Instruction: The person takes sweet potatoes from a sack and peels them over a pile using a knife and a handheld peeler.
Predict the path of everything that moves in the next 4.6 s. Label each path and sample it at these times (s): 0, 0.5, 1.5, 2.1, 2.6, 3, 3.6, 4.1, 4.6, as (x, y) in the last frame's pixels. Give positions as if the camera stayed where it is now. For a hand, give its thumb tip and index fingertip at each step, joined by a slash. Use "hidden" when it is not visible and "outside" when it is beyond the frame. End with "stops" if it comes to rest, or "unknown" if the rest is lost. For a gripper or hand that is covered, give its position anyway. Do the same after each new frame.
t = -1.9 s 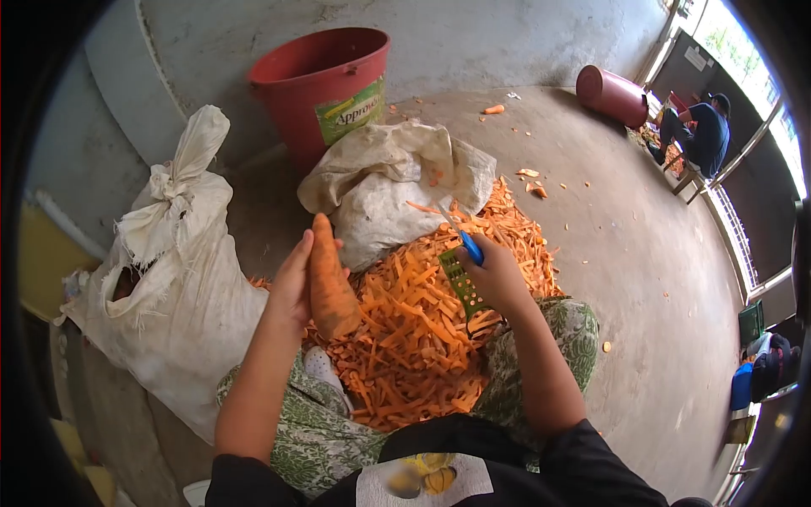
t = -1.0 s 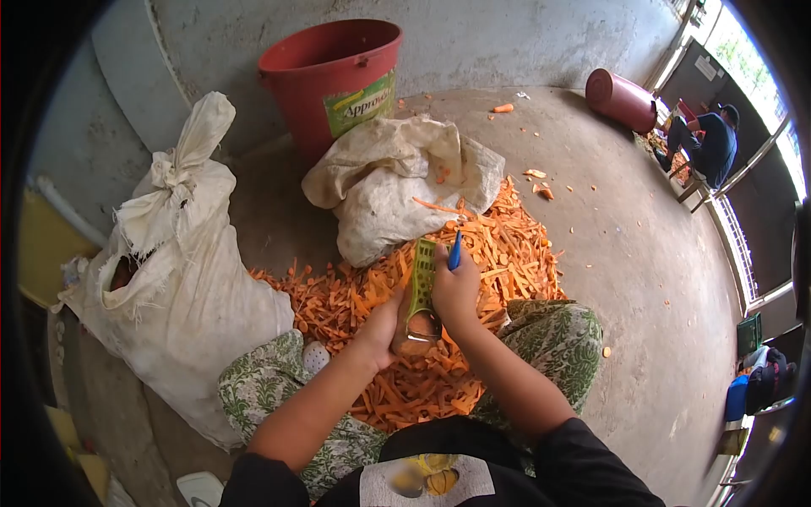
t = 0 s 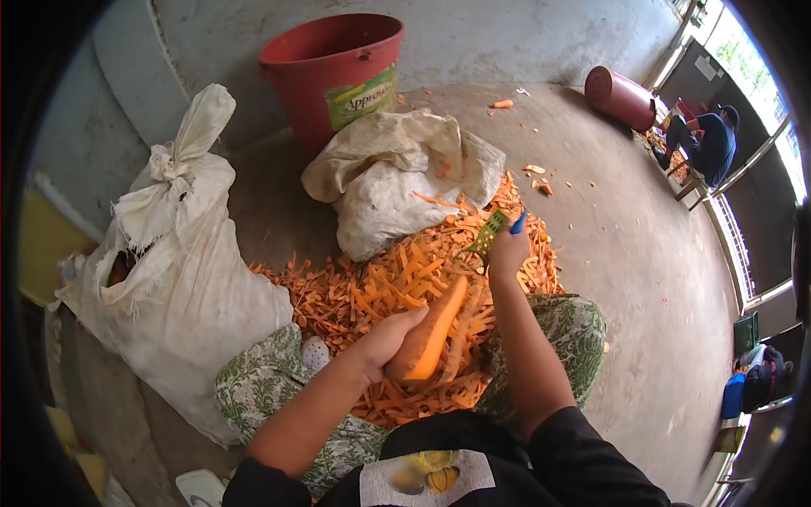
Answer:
blue-handled knife: (520, 222) (449, 249) (504, 215) (440, 249) (495, 223) (455, 243) (450, 257) (526, 212) (462, 242)
green peeler with grater holes: (485, 238) (413, 291) (470, 237) (408, 294) (444, 257) (419, 280) (412, 293) (475, 238) (424, 276)
long tapered orange sweet potato: (431, 333) (415, 332) (431, 336) (411, 334) (410, 312) (413, 335) (412, 331) (414, 315) (413, 331)
left hand: (417, 304)/(439, 321) (404, 285)/(426, 293) (424, 309)/(439, 327) (405, 288)/(424, 296) (405, 287)/(429, 302) (410, 295)/(431, 308) (409, 287)/(431, 295) (405, 291)/(430, 309) (408, 294)/(427, 303)
right hand: (510, 215)/(504, 227) (431, 246)/(435, 266) (493, 212)/(491, 220) (427, 248)/(431, 264) (470, 221)/(459, 236) (440, 240)/(440, 253) (432, 251)/(433, 259) (505, 208)/(492, 219) (450, 233)/(451, 246)

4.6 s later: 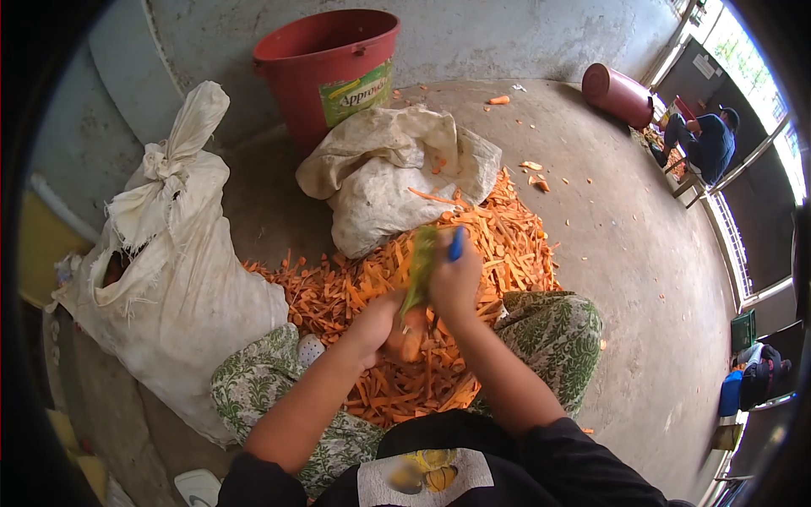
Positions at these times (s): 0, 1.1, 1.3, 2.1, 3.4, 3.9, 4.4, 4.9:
blue-handled knife: (457, 240) (513, 214) (447, 255) (437, 254) (424, 237) (395, 267) (397, 270) (397, 273)
green peeler with grater holes: (418, 274) (455, 249) (407, 291) (452, 300) (431, 299) (426, 307) stops
long tapered orange sweet potato: (408, 330) (405, 315) (406, 329) (384, 262) (393, 272) (375, 253) stops
left hand: (402, 292)/(422, 302) (398, 288)/(423, 304) (394, 283)/(418, 295) (392, 277)/(382, 274) (392, 304)/(388, 262) (383, 284)/(380, 265) (386, 294)/(389, 275) (382, 293)/(386, 273)
right hand: (445, 230)/(446, 244) (485, 213)/(473, 227) (429, 248)/(433, 261) (436, 268)/(449, 273) (419, 251)/(420, 250) (424, 280)/(426, 268) stops

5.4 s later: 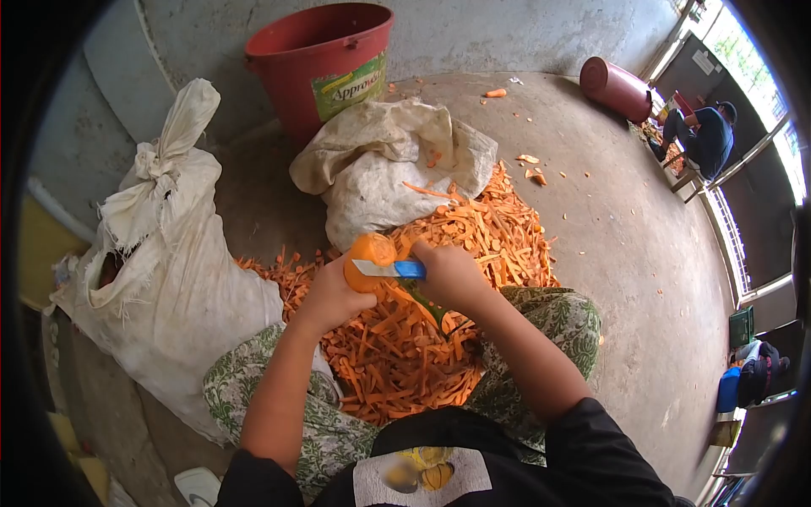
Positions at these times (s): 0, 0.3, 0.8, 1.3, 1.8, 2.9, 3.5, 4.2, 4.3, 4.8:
blue-handled knife: (393, 269) (397, 268) (405, 270) (417, 242) (415, 234) (445, 204) (436, 217) (426, 217) (423, 219) (420, 222)
green peeler with grater holes: (428, 304) (431, 303) (433, 303) (443, 281) (421, 291) (447, 272) (436, 269) stops
long tapered orange sweet potato: (369, 261) (370, 265) (373, 279) (394, 315) (368, 367) hidden hidden hidden hidden hidden
left hand: (374, 297)/(376, 264) (379, 294)/(374, 253) (378, 311)/(383, 280) (392, 337)/(394, 304) (345, 375)/(358, 360) (136, 267)/(134, 269) unknown
right hand: (421, 278)/(425, 263) (422, 273)/(424, 259) (424, 271)/(420, 258) (441, 258)/(443, 258) (401, 263)/(407, 277) (433, 232)/(444, 246) (427, 229)/(433, 237) (426, 234)/(435, 240) stops

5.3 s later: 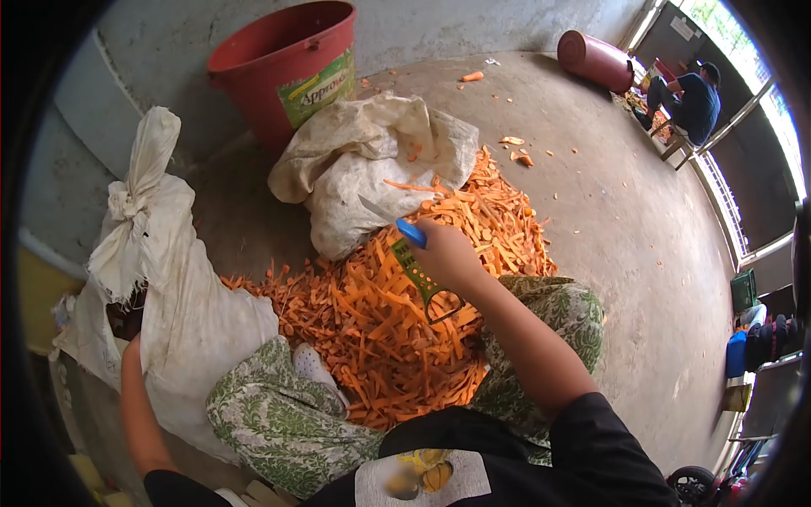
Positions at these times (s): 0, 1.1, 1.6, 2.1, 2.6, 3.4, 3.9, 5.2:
blue-handled knife: (399, 224) (431, 211) (498, 170) (462, 178) (364, 275) (409, 234) (451, 187) (475, 176)
green peeler with grater holes: (419, 276) (425, 263) (451, 224) (427, 241) (402, 310) (415, 279) (409, 243) (428, 219)
short stubby orange sweet potato: hidden (235, 241) (397, 299) (386, 321) (329, 268) (372, 318) (383, 317) (389, 323)
right hand: (410, 240)/(422, 241) (417, 224)/(428, 231) (463, 182)/(454, 197) (435, 191)/(437, 211) (392, 283)/(394, 273) (411, 247)/(416, 251) (421, 202)/(417, 226) (454, 183)/(448, 199)

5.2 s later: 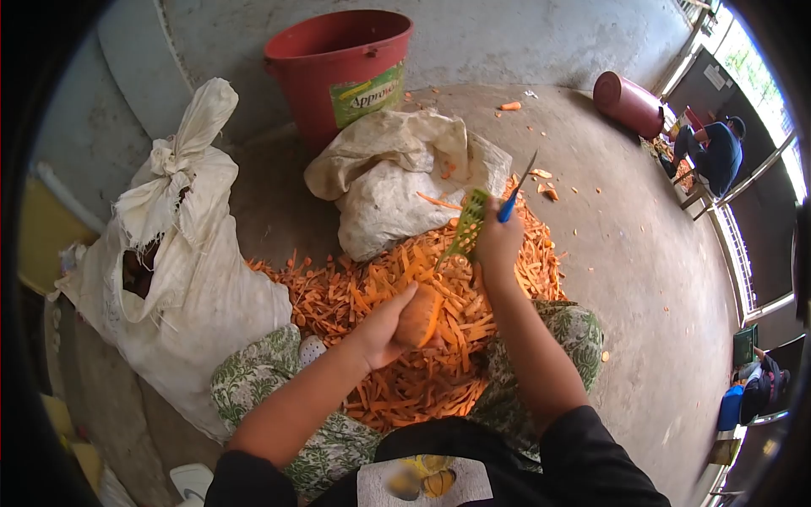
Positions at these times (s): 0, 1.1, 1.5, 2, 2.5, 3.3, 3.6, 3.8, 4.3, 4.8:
blue-handled knife: (513, 196) (539, 193) (457, 244) (470, 232) (498, 211) (449, 250) (511, 200) (471, 227) (498, 210) (522, 197)
green peeler with grater holes: (466, 229) (489, 218) (419, 278) (424, 271) (449, 245) (412, 280) (466, 234) (423, 266) (448, 245) (474, 228)
short stubby orange sweet potato: (418, 317) (429, 329) (418, 321) (416, 319) (411, 316) (411, 322) (428, 336) (412, 315) (414, 315) (421, 323)
left hand: (411, 286)/(437, 306) (420, 287)/(440, 308) (405, 272)/(434, 289) (407, 278)/(430, 294) (409, 280)/(431, 299) (400, 272)/(428, 285) (428, 298)/(453, 321) (406, 279)/(431, 289) (407, 278)/(432, 293) (413, 287)/(438, 308)
right hand: (494, 200)/(486, 214) (513, 193)/(500, 208) (440, 235)/(443, 248) (444, 229)/(445, 246) (472, 216)/(466, 230) (432, 239)/(433, 249) (488, 204)/(482, 219) (445, 227)/(444, 239) (473, 211)/(468, 227) (495, 199)/(488, 211)

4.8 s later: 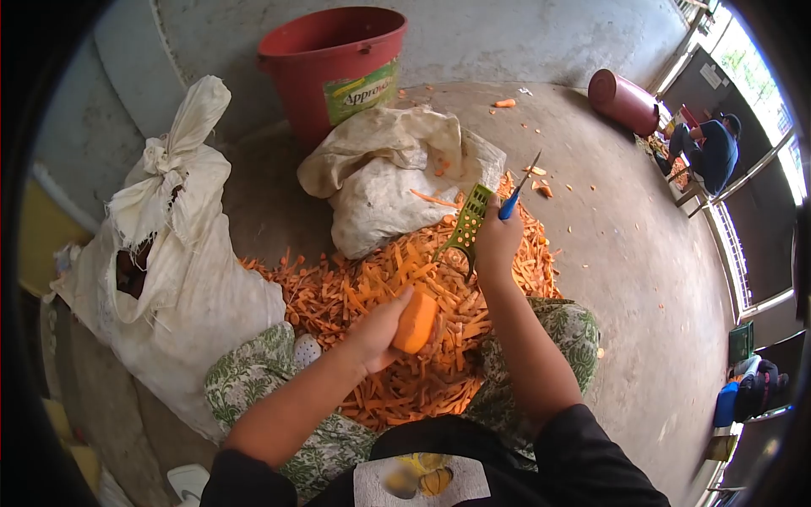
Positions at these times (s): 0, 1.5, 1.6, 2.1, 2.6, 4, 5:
blue-handled knife: (516, 194) (416, 239) (414, 253) (383, 268) (388, 272) (539, 184) (491, 203)
green peeler with grater holes: (468, 226) (409, 311) (407, 305) (401, 310) (406, 309) (517, 239) (478, 249)
short stubby orange sweet potato: (414, 322) (383, 265) (378, 265) (361, 256) (364, 265) hidden hidden
left hand: (406, 286)/(431, 307) (395, 284)/(382, 250) (386, 284)/(373, 253) (373, 277)/(363, 257) (379, 287)/(371, 258) (125, 240)/(131, 244) (162, 260)/(160, 262)
right hand: (489, 196)/(481, 209) (403, 270)/(395, 269) (406, 267)/(405, 263) (404, 286)/(410, 280) (409, 284)/(412, 277) (524, 196)/(528, 209) (478, 207)/(486, 215)

